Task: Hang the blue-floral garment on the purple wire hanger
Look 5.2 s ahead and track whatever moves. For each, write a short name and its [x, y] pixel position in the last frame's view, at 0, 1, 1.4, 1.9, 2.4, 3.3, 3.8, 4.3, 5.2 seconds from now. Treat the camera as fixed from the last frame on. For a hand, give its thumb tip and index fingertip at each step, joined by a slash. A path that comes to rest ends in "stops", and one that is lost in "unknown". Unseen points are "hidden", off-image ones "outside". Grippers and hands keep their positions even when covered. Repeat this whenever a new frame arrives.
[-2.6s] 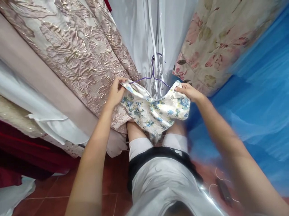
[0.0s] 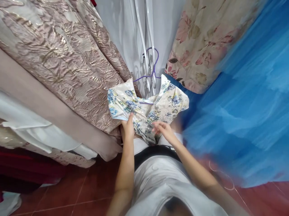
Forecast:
blue-floral white garment: [148, 113] [147, 111] [146, 110] [150, 110] [150, 109] [152, 110] [148, 111] [164, 104] [171, 126]
left hand: [131, 113]/[123, 107] [136, 120]/[128, 116] [135, 122]/[130, 119] [148, 128]/[145, 125] [154, 127]/[154, 129] [150, 91]/[151, 89] [116, 78]/[116, 83] [146, 115]/[147, 117] [162, 130]/[169, 126]
right hand: [154, 125]/[152, 126] [150, 118]/[151, 121] [149, 116]/[150, 117] [154, 128]/[154, 129] [154, 116]/[154, 120] [154, 86]/[155, 92] [157, 114]/[158, 117] [153, 114]/[151, 116] [166, 136]/[166, 136]

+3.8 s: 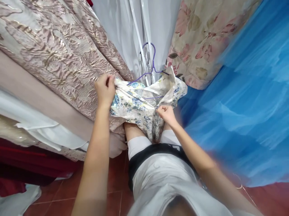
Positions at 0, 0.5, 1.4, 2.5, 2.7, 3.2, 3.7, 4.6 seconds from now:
blue-floral white garment: [148, 109] [164, 101] [171, 123] [162, 109] [154, 106] [155, 105] [153, 109] [167, 112]
purple wire hanger: [152, 76] [152, 76] [152, 76] [152, 76] [152, 76] [152, 76] [152, 76] [184, 84]
left hand: [114, 77]/[116, 82] [146, 112]/[148, 115] [162, 127]/[170, 123] [136, 111]/[135, 113] [122, 104]/[123, 103] [118, 95]/[119, 93] [139, 82]/[139, 81] [145, 93]/[156, 90]
right hand: [157, 111]/[159, 115] [153, 112]/[152, 114] [166, 133]/[166, 133] [181, 77]/[183, 78] [178, 83]/[178, 81] [176, 82]/[174, 80] [167, 79]/[167, 82] [219, 99]/[219, 106]

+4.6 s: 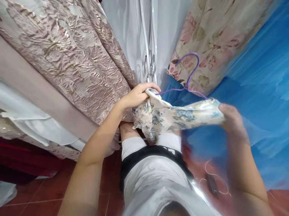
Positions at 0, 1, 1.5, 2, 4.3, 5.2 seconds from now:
blue-floral white garment: [166, 116] hidden hidden [142, 116] [156, 106] [152, 108]
purple wire hanger: [186, 91] hidden hidden [147, 79] stops
right hand: [218, 109]/[217, 116] [197, 178]/[176, 156] [166, 145]/[162, 149] [153, 129]/[152, 128] [149, 129]/[145, 132] unknown

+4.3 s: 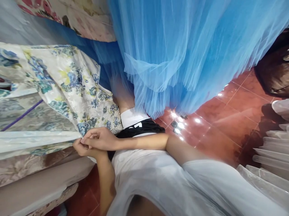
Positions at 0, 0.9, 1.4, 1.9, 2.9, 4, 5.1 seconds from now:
blue-floral white garment: [65, 99] [46, 115] [28, 129] [33, 132] [72, 108] [108, 110] [51, 118]

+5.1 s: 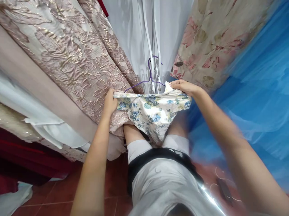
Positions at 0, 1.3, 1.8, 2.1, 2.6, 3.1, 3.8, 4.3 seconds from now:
blue-floral white garment: [154, 112] [141, 123] [152, 115] [152, 116] [155, 116] [158, 114] [157, 111] [157, 109]
purple wire hanger: [150, 82] hidden hidden [159, 83] stops
right hand: [166, 86]/[169, 89] [147, 121]/[145, 120] [159, 127]/[156, 127] [165, 126]/[163, 126] [154, 127]/[156, 129] [157, 132]/[159, 136] [161, 96]/[162, 102] [163, 89]/[164, 94]

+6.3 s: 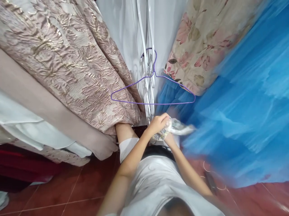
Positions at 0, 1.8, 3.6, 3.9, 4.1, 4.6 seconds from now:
blue-floral white garment: [172, 128] [151, 112] [130, 108] [135, 108] [141, 110] [141, 110]
purple wire hanger: [154, 82] [154, 82] hidden hidden hidden [145, 79]
left hand: [168, 118]/[170, 121] [110, 100]/[110, 99] unknown
right hand: [155, 132]/[156, 133] [171, 85]/[172, 86] [152, 135]/[149, 133] [153, 131]/[152, 127] [152, 134]/[151, 132] [146, 128]/[148, 127]

